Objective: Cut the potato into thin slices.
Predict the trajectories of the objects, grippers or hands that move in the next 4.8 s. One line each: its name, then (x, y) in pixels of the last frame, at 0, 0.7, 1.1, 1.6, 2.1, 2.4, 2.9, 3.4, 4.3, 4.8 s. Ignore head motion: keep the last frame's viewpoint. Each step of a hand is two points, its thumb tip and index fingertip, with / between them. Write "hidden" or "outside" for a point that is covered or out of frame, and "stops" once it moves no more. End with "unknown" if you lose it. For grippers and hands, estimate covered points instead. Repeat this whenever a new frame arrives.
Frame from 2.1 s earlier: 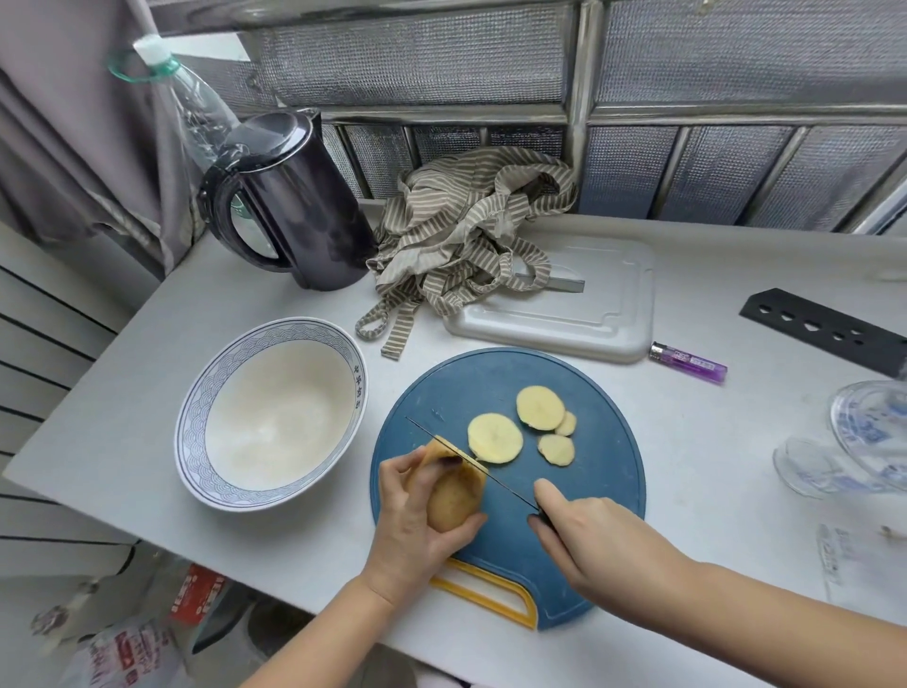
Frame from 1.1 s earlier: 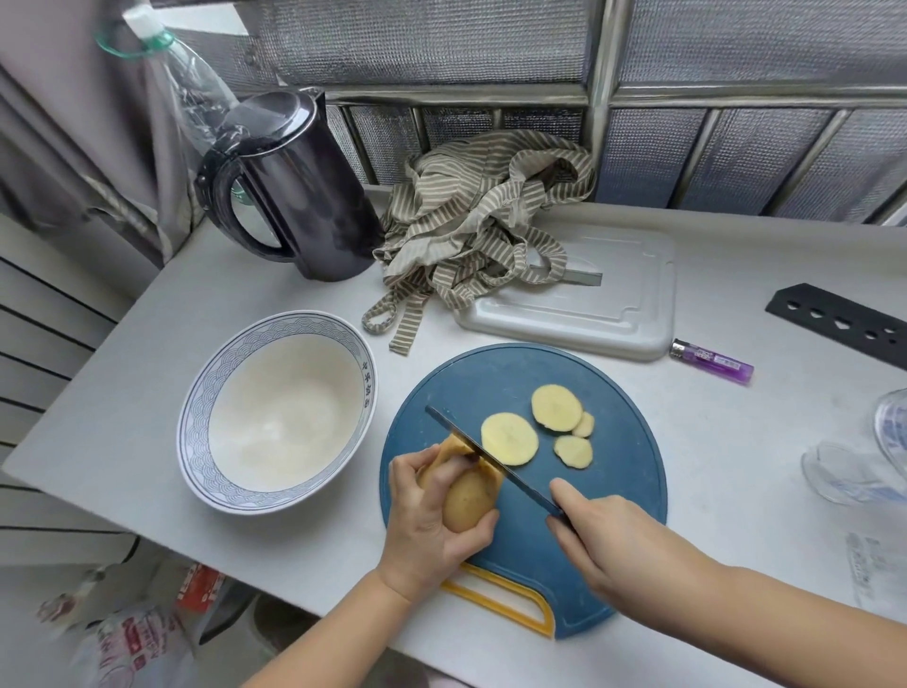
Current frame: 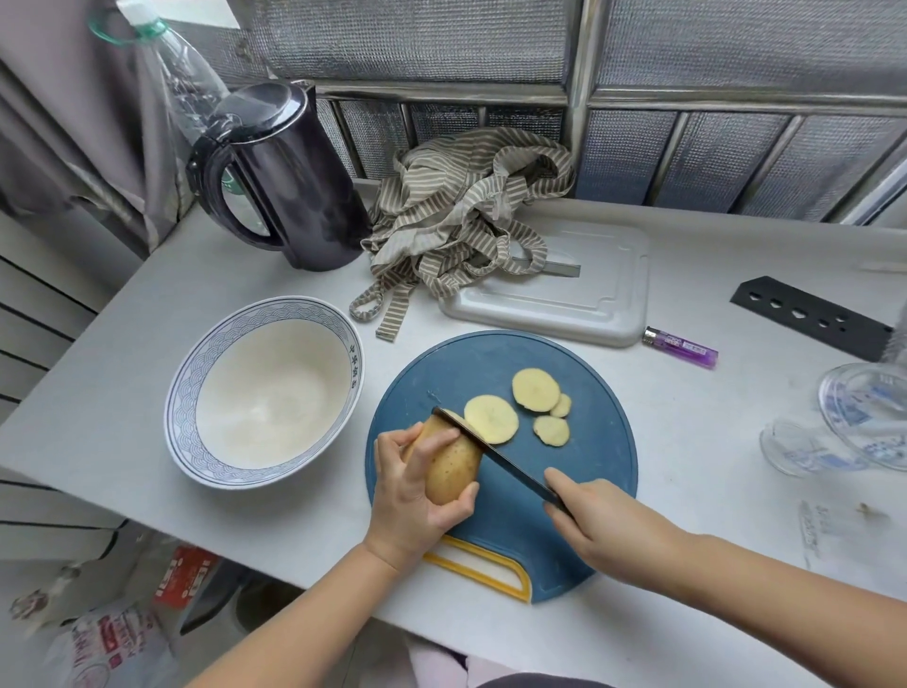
black kitchen knife: (519, 474) (465, 428) (505, 462) (466, 436) (510, 436) (504, 445) (509, 448) (532, 424) (499, 460) (500, 465)
medium pale potato slice: (492, 418) (492, 418) (492, 418) (492, 418) (520, 403) (499, 397) stops
large potato slice: hidden (463, 420) (464, 420) (451, 414) (495, 405) (488, 412) (491, 421) (532, 398) (524, 411) (524, 411)
right hand: (541, 500)/(562, 513) (482, 453)/(496, 458) (522, 483)/(540, 490) (484, 458)/(500, 459) (524, 457)/(549, 474) (519, 465)/(543, 481) (527, 468)/(551, 480) (535, 445)/(548, 436) (516, 491)/(542, 492) (516, 495)/(541, 497)

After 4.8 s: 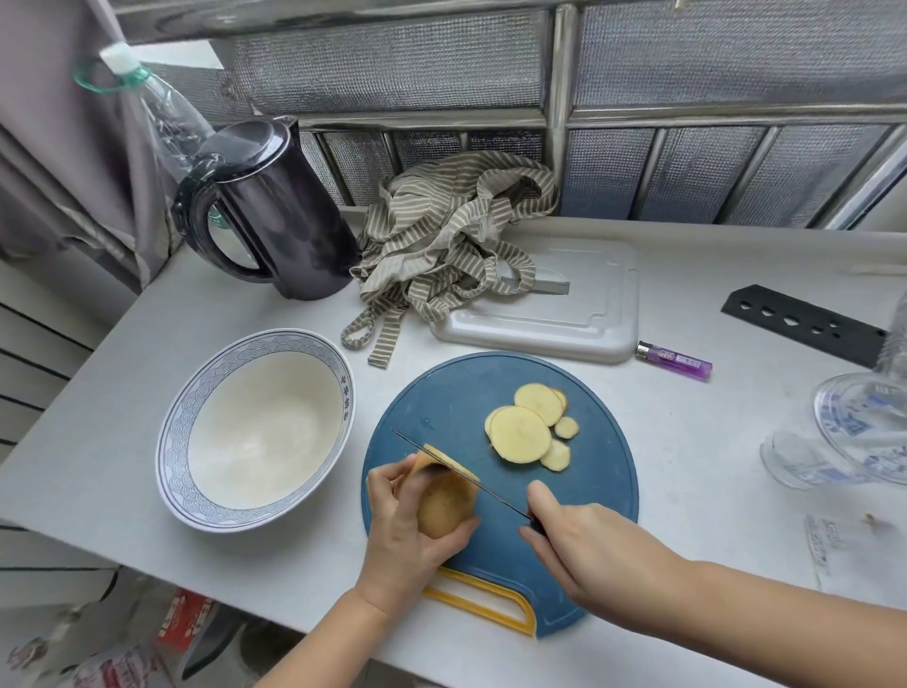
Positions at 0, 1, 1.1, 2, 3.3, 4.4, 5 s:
black kitchen knife: (495, 496) (487, 495) (483, 494) (506, 505) (485, 487) (473, 472) (461, 469)
right hand: (512, 528)/(538, 528) (514, 533)/(534, 531) (512, 531)/(530, 530) (546, 541)/(557, 541) (521, 517)/(525, 517) (499, 493)/(504, 489) (488, 489)/(493, 486)

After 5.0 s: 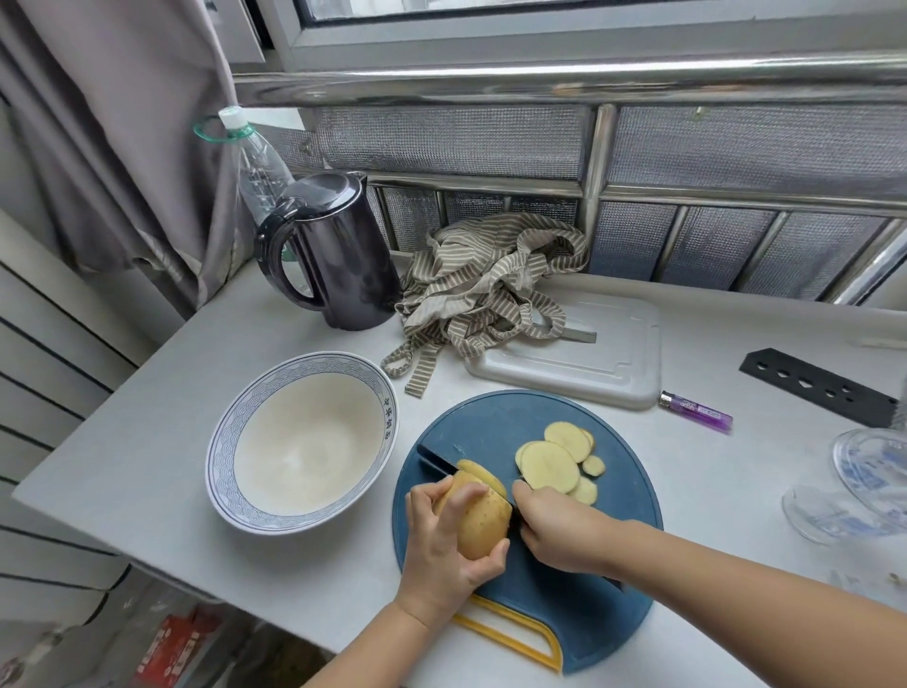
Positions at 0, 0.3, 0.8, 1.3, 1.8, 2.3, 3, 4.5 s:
black kitchen knife: (493, 495) (499, 490) (557, 475) (565, 470) (529, 494) (534, 507) (539, 536) (495, 500)
uneven oval potato slice: (483, 475) (488, 468) (544, 447) (518, 423) stops
right hand: (518, 518)/(524, 514) (519, 513)/(527, 510) (557, 504)/(582, 477) (570, 476)/(577, 489) (544, 512)/(566, 527) (560, 534)/(592, 546) (553, 566)/(580, 572) (519, 531)/(538, 531)

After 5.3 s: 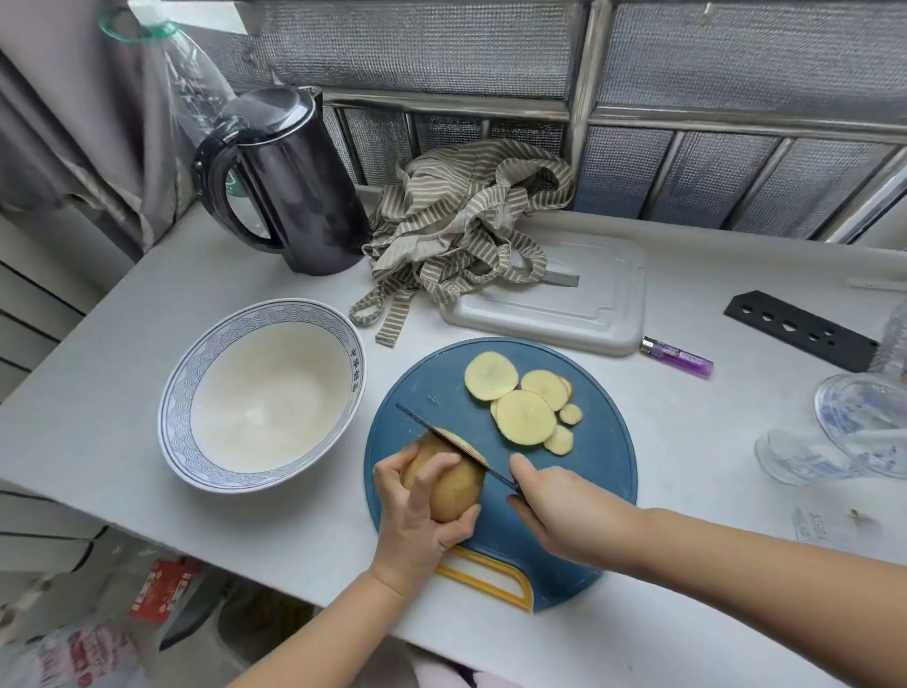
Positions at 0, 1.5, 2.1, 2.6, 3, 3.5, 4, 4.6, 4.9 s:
black kitchen knife: (479, 464) (470, 459) (516, 441) (540, 427) (521, 428) (507, 459) (506, 466) (511, 474) (511, 478)
large potato slice: (463, 445) (456, 435) (505, 405) (535, 388) (527, 402) stops
right hand: (506, 497)/(526, 496) (493, 487)/(510, 483) (512, 477)/(549, 456) (544, 439)/(535, 398) (539, 441)/(542, 450) (532, 486)/(559, 492) (535, 500)/(559, 501) (538, 506)/(563, 508) (538, 513)/(562, 513)

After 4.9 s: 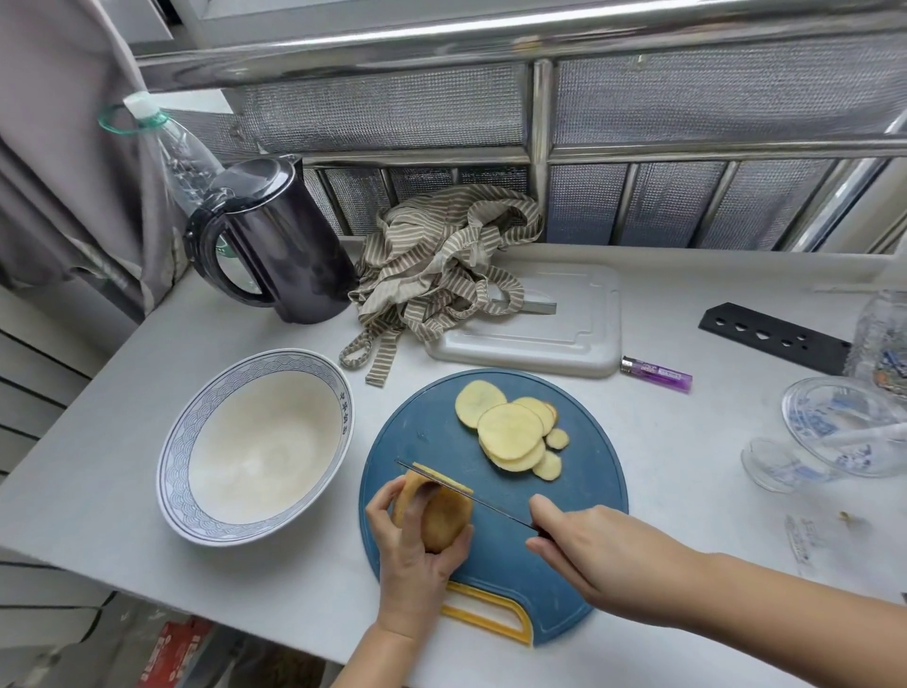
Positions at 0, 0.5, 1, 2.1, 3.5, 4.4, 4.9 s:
black kitchen knife: (493, 508) (498, 509) (494, 518) (473, 504) (452, 486) (465, 495) (467, 483)
large potato slice: hidden hidden (443, 485) (446, 485) (446, 477) (447, 475) (462, 455)
left hand: (470, 521)/(434, 471) (471, 528)/(434, 479) (472, 528)/(429, 476) (475, 536)/(443, 489) (467, 532)/(436, 481) stops
right hand: (520, 542)/(546, 540) (524, 544)/(550, 541) (522, 557)/(545, 551) (496, 538)/(516, 534) (493, 514)/(490, 512) (498, 519)/(502, 517) (482, 508)/(496, 504)

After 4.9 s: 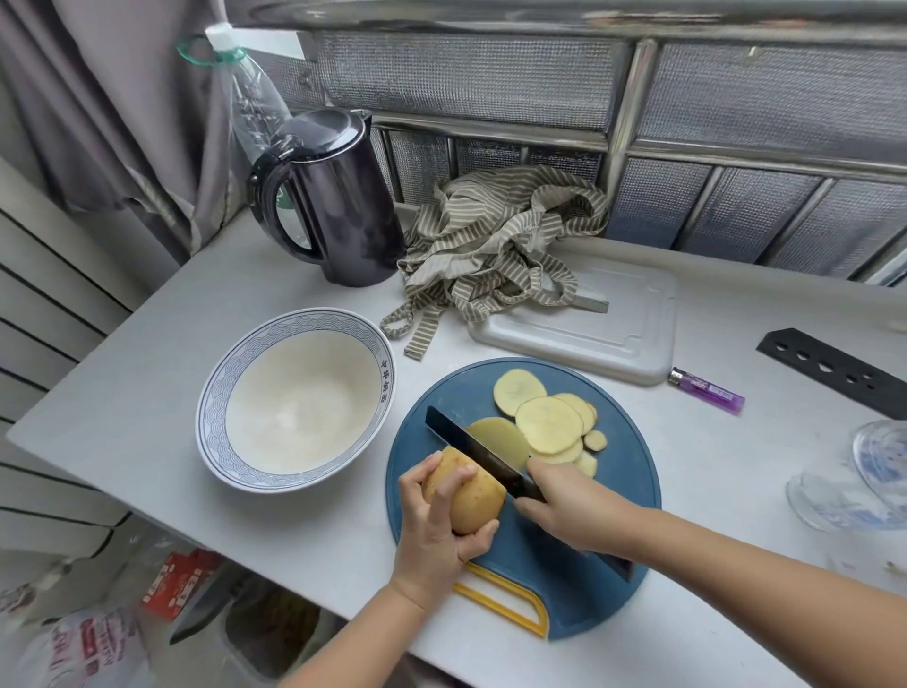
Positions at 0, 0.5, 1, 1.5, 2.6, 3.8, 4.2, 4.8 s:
black kitchen knife: (500, 470) (514, 467) (523, 496) (532, 515) (534, 501) (498, 495) (534, 522) (488, 481)
left hand: (497, 514)/(471, 462) (499, 513)/(471, 459) (496, 516)/(472, 464) (500, 521)/(482, 466) (501, 526)/(486, 473) (491, 532)/(470, 479) stops
right hand: (513, 496)/(527, 495) (533, 498)/(565, 501) (544, 529)/(576, 531) (549, 548)/(581, 550) (561, 528)/(589, 532) (513, 527)/(537, 532) (557, 557)/(585, 564) (512, 508)/(527, 513)

